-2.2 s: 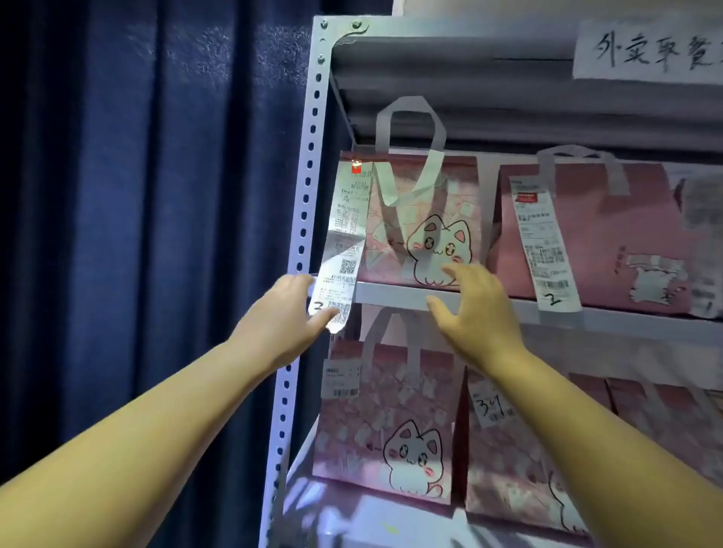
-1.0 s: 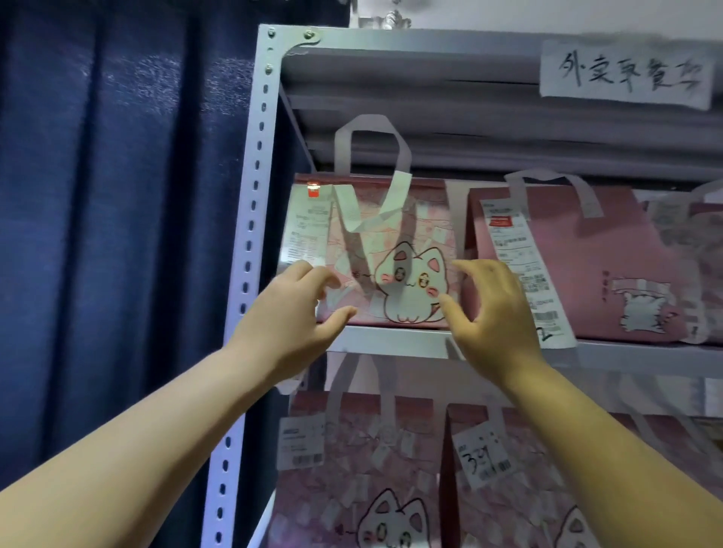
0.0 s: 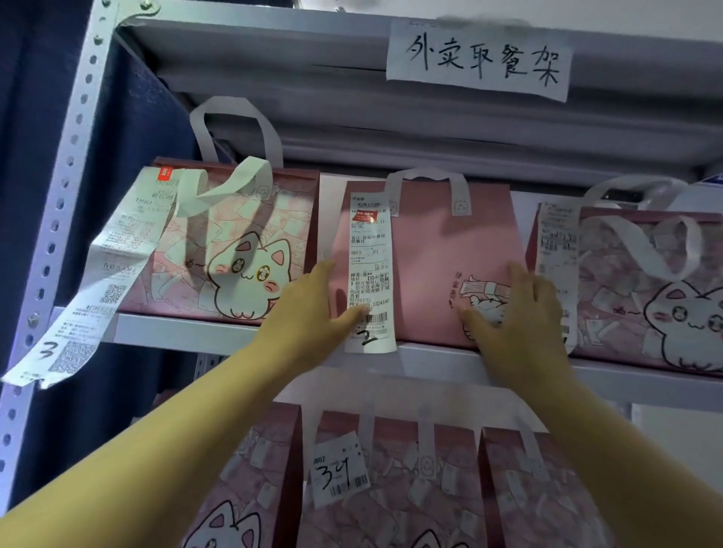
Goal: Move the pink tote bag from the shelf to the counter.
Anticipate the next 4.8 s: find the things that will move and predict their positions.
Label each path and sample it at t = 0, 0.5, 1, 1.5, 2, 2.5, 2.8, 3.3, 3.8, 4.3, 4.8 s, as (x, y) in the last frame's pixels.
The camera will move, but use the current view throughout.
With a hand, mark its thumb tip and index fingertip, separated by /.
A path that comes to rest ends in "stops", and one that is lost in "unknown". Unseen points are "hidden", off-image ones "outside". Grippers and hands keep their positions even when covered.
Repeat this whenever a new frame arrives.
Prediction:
left hand: (370, 302)/(337, 256) (371, 279)/(348, 245) (529, 304)/(507, 286) (589, 300)/(571, 268) (557, 310)/(557, 302) (591, 308)/(580, 285) (656, 311)/(632, 284) (709, 460)/(683, 438) outside/(596, 537) outside/(517, 535) outside/(513, 527)
right hand: (460, 305)/(507, 264) (488, 296)/(525, 256) (621, 318)/(635, 295) (715, 319)/outside outside/(720, 295) outside outside outside outside outside outside

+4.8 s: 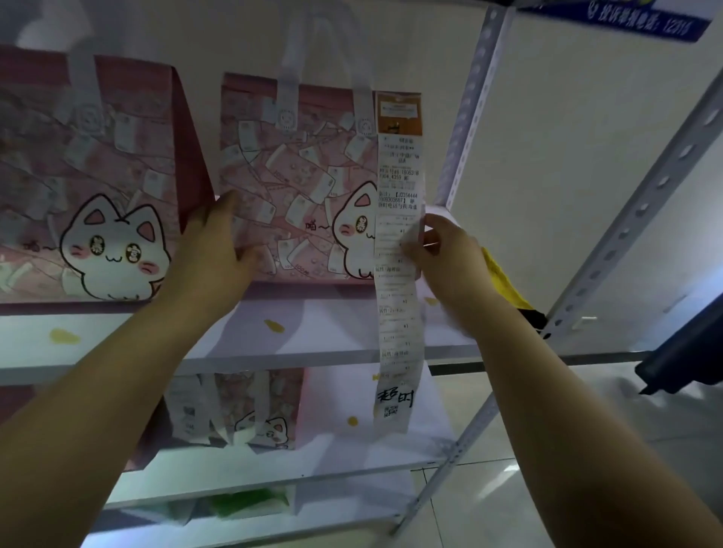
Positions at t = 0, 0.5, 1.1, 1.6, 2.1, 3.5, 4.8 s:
left hand: (256, 245)/(236, 189) (250, 258)/(246, 208) (204, 484)/(179, 337) outside outside outside outside
right hand: (406, 240)/(406, 223) (436, 245)/(433, 227) outside/(655, 507) unknown

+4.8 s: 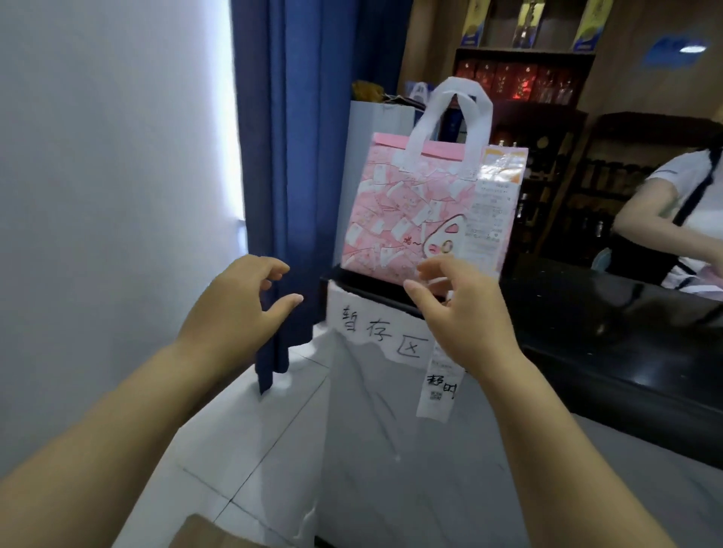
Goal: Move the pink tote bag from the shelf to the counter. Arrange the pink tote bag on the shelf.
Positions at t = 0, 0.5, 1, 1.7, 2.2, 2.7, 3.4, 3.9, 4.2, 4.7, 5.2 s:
right hand: (408, 280)/(415, 268) outside unknown

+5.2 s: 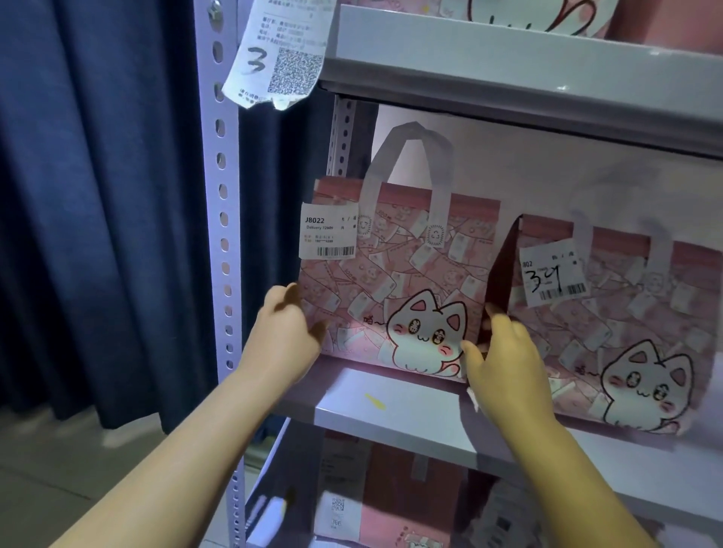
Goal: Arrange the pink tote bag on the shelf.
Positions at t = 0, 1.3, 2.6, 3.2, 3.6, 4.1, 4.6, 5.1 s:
left hand: (325, 316)/(301, 288) (341, 543)/(330, 516) (326, 521)/(315, 495) outside outside/(490, 527) outside/(491, 536) outside outside
right hand: (465, 337)/(485, 315) outside/(469, 527) (433, 533)/(448, 519) outside outside outside outside outside

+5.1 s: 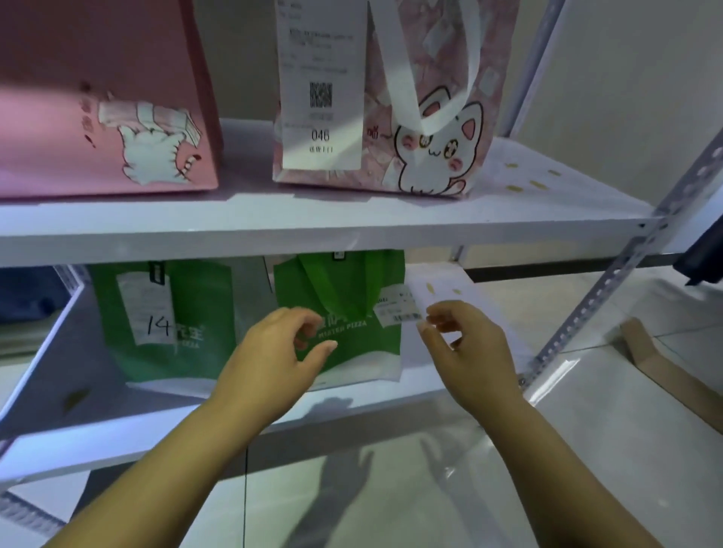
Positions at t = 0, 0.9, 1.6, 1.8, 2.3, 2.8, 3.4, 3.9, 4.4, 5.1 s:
left hand: (336, 340)/(325, 321) (308, 355)/(282, 325) (232, 376)/(221, 353) (177, 374)/(160, 356) (126, 359)/(96, 332) (116, 361)/(107, 334) (115, 377)/(93, 366) (47, 289)/(50, 282) unknown
right hand: (422, 321)/(424, 309) (378, 364)/(387, 334) (284, 374)/(293, 350) (238, 377)/(248, 355) (251, 358)/(252, 355) (255, 355)/(249, 348) (230, 355)/(239, 355) (184, 301)/(202, 295) unknown

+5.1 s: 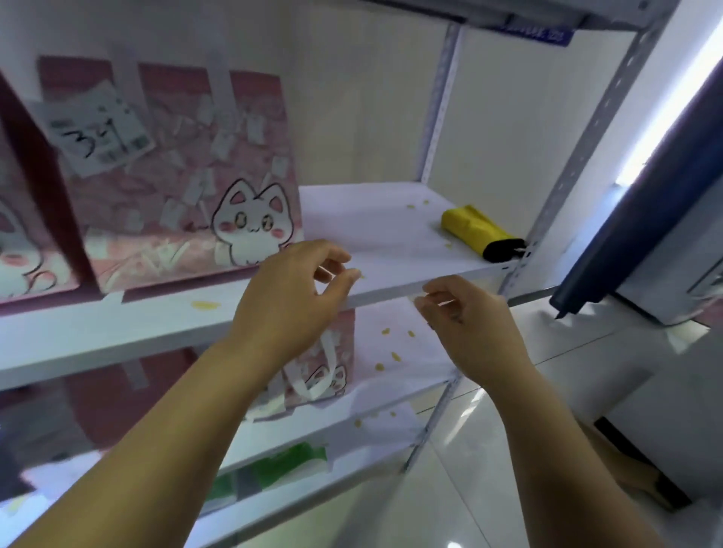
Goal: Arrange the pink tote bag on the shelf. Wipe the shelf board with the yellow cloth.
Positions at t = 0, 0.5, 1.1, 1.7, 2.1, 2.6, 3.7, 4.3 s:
yellow cloth with black edge: (482, 233) (482, 233) (468, 223) (449, 227) (451, 238) (449, 200) (434, 199) (442, 229)
left hand: (356, 268)/(353, 259) (415, 239)/(403, 228) (424, 254)/(412, 262) (426, 251)/(413, 256) (405, 232)/(391, 221) (374, 220)/(363, 212) (374, 223)/(363, 210) (393, 217)/(377, 213)
right hand: (419, 299)/(422, 290) (480, 245)/(490, 223) (463, 231)/(458, 222) (444, 232)/(438, 215) (451, 243)/(438, 226) (444, 206)/(440, 200) (435, 202)/(427, 191) (438, 228)/(432, 212)

